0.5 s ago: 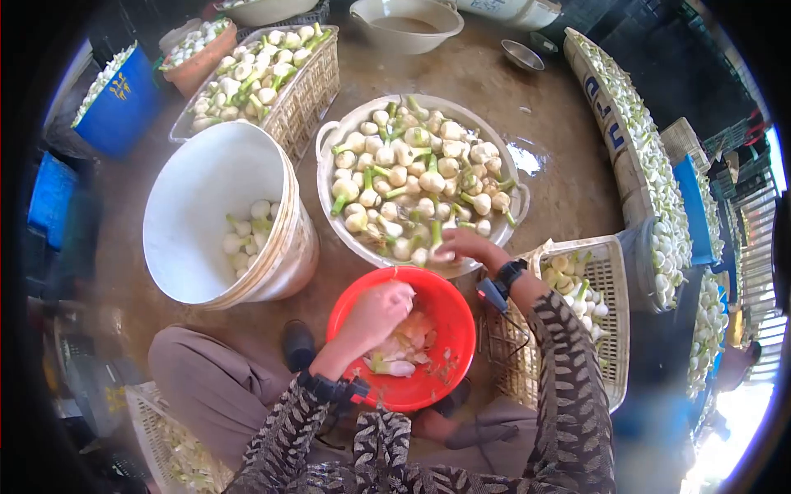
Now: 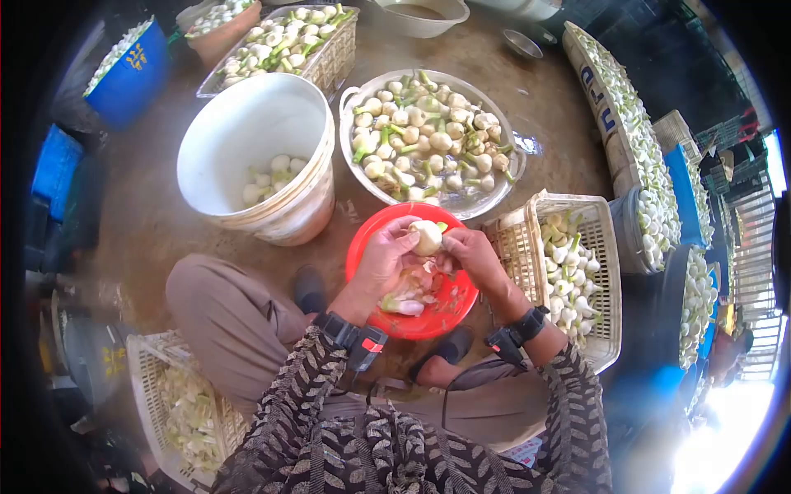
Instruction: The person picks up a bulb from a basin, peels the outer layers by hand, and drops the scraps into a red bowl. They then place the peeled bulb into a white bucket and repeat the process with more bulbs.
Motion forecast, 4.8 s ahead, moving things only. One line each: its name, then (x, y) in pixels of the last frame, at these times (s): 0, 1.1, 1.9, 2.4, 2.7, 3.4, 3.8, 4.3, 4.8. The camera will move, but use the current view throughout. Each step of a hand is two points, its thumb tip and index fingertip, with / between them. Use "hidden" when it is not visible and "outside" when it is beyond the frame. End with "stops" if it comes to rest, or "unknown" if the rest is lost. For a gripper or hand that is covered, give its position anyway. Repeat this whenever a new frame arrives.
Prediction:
white garlic bulb with green stem: (426, 236) (421, 276) (417, 271) (407, 251) (421, 261) (444, 267) hidden hidden hidden
strip of garlic peel: hidden hidden (453, 249) (418, 299) hidden hidden hidden hidden hidden
left hand: (415, 229)/(420, 217) (420, 265)/(434, 263) (415, 265)/(429, 253) (389, 244)/(401, 235) (404, 245)/(414, 245) (419, 252)/(424, 253) (415, 278)/(416, 266) (429, 247)/(431, 234) (425, 228)/(428, 222)
right hand: (446, 234)/(437, 248) (443, 270)/(441, 275) (459, 256)/(459, 255) (425, 291)/(429, 284) (437, 274)/(444, 261) (458, 258)/(458, 254) (588, 245)/(595, 238) (454, 190)/(454, 193) (439, 206)/(442, 197)

